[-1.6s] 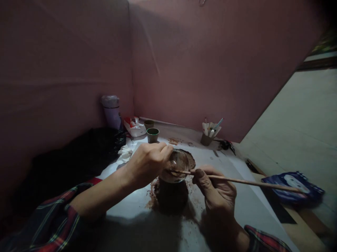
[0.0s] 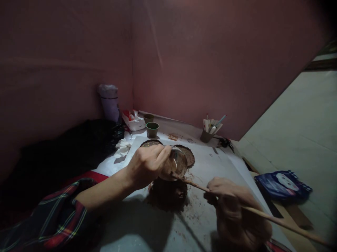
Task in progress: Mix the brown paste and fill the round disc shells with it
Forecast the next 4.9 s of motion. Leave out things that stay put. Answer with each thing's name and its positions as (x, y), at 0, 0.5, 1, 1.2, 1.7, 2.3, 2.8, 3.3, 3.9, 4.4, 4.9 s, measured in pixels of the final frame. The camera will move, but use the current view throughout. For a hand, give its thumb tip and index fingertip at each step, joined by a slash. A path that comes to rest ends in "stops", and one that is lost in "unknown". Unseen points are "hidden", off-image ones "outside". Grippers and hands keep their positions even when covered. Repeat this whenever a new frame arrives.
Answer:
long wooden stick: (250, 210) (242, 183) (234, 173) (253, 182) (229, 209) (231, 176) (238, 175) (222, 212) (222, 176) (233, 173) (246, 190)
right hand: (223, 192)/(212, 195) (210, 172)/(203, 177) (204, 172)/(201, 179) (212, 172)/(205, 182) (197, 187)/(191, 186) (221, 167)/(213, 176) (209, 171)/(203, 180) (200, 189)/(194, 190) (217, 165)/(209, 174) (212, 164)/(208, 175) (226, 177)/(217, 183)

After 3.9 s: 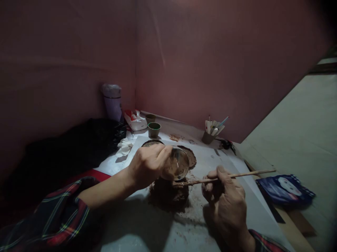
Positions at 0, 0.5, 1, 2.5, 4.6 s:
long wooden stick: (225, 178) (237, 176) (250, 193) (247, 206) hidden
right hand: (220, 167)/(212, 176) (215, 166)/(210, 177) (230, 179)/(220, 185) (199, 179)/(193, 184) unknown

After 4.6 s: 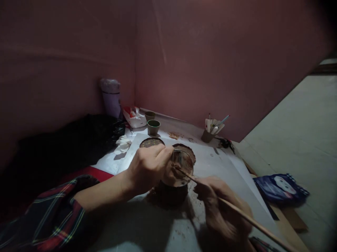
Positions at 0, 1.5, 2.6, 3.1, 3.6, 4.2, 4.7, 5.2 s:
clear plastic cup smeared with brown paste: (178, 167) (175, 164) (177, 166) (174, 163) (174, 146) (177, 152) (166, 159) (167, 162)
long wooden stick: hidden (261, 186) (237, 180) (259, 184) (249, 183) (249, 181) (254, 188) (256, 190)
left hand: (170, 155)/(173, 154) (167, 151)/(171, 149) (170, 155)/(173, 153) (163, 150)/(170, 148) (162, 133)/(169, 134) (165, 137)/(171, 137) (157, 142)/(162, 143) (158, 144)/(163, 146)

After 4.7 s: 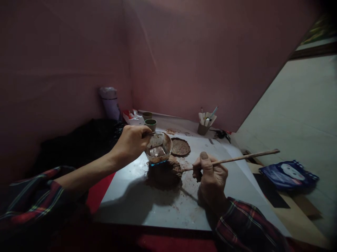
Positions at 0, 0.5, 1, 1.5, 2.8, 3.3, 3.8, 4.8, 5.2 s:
clear plastic cup smeared with brown paste: (158, 148) (160, 151) (159, 150) (160, 149) (173, 119) (173, 124) stops
long wooden stick: (227, 161) (229, 162) (231, 163) (232, 166) hidden (225, 173) (227, 172) (234, 169) (224, 170)
left hand: (149, 134)/(154, 136) (150, 136)/(155, 138) (149, 137)/(155, 137) (148, 137)/(156, 136) (165, 113)/(168, 112) (170, 115)/(166, 114) (170, 117)/(167, 115) (158, 135)/(152, 147) (147, 136)/(148, 148)

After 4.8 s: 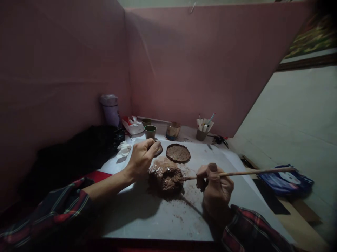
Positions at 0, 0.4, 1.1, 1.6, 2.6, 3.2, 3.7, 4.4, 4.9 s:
long wooden stick: (236, 174) (227, 175) (220, 176) (219, 179) (224, 177) (225, 166) (212, 160) (205, 160) (196, 164)
left hand: (160, 141)/(154, 154) (149, 142)/(150, 155) (148, 144)/(152, 147) (148, 143)/(151, 144) (150, 144)/(152, 144) stops
right hand: (211, 165)/(199, 180) (197, 166)/(190, 176) (194, 165)/(188, 176) (197, 167)/(189, 178) (193, 166)/(187, 176) (210, 159)/(200, 174) (193, 157)/(190, 170) (188, 157)/(195, 169) (179, 166)/(188, 173)

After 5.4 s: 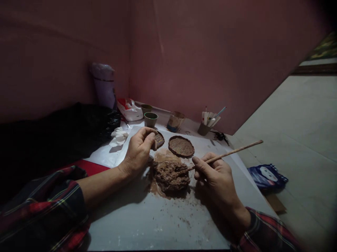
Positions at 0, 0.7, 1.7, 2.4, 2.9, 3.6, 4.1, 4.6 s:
long wooden stick: (224, 155) (234, 163) (249, 170) (255, 189) (256, 175) (245, 168) (257, 176) (256, 176)
right hand: (195, 157)/(202, 167) (202, 163)/(204, 176) (197, 167)/(198, 179) (196, 174)/(198, 186) (207, 167)/(209, 184) (198, 167)/(201, 184) (212, 163)/(209, 177) (199, 166)/(201, 182)

